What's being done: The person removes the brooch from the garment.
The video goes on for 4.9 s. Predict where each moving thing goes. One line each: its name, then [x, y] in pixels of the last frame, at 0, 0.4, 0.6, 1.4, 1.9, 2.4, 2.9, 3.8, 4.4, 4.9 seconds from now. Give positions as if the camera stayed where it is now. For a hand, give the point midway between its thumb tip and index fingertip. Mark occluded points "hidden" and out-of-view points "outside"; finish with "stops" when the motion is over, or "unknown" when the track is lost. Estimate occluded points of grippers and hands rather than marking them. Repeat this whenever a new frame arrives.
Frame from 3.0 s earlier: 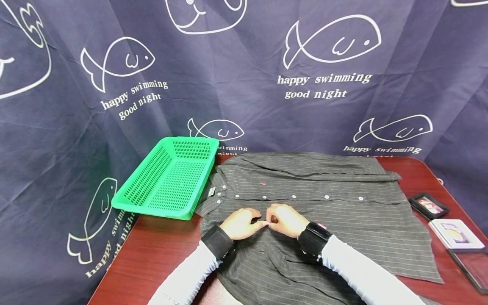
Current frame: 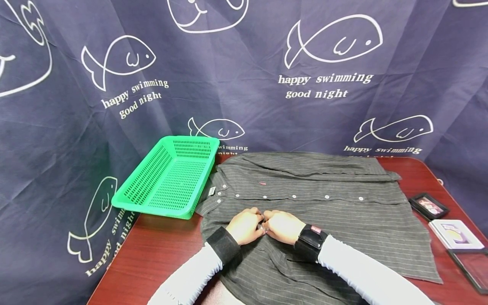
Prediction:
right hand: [272, 233] [272, 232] [272, 232] [271, 233] [272, 231] [274, 229] [276, 231] [274, 228] [274, 222] [274, 219]

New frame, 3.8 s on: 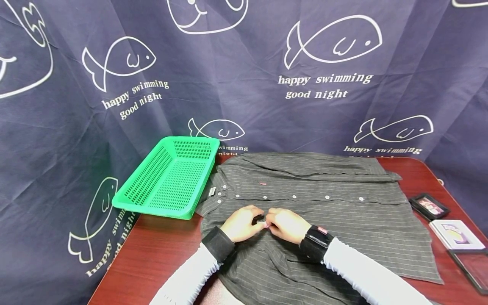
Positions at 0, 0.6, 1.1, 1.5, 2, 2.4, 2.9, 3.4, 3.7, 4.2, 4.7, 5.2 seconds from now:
right hand: [274, 228] [274, 222] stops

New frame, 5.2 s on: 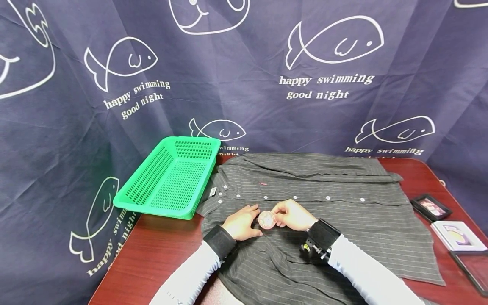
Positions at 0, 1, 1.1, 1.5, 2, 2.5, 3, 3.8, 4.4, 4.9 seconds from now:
round red paw-print brooch: [267, 220] [273, 199] [274, 198] [277, 194] [283, 191] [286, 187] [288, 184] [280, 190] [277, 192] [275, 193]
left hand: [265, 223] [265, 223] [265, 223] [265, 223] [267, 218] [270, 203] [274, 194] stops
right hand: [277, 220] [284, 200] [284, 198] [287, 195] [294, 192] [297, 189] [300, 187] [293, 194] [290, 196] [289, 198]

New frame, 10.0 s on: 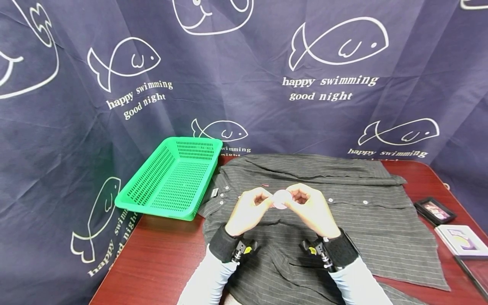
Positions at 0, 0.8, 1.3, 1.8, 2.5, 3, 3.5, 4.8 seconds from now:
round red paw-print brooch: [282, 199] [282, 199] [279, 199] [277, 197] [275, 198] [275, 198] [275, 198] [333, 192]
left hand: [281, 201] [279, 201] [276, 200] [274, 199] [273, 199] [273, 199] [273, 199] [265, 199]
right hand: [288, 199] [288, 198] [290, 195] [292, 199] [287, 204] [288, 204] [289, 204] [348, 201]

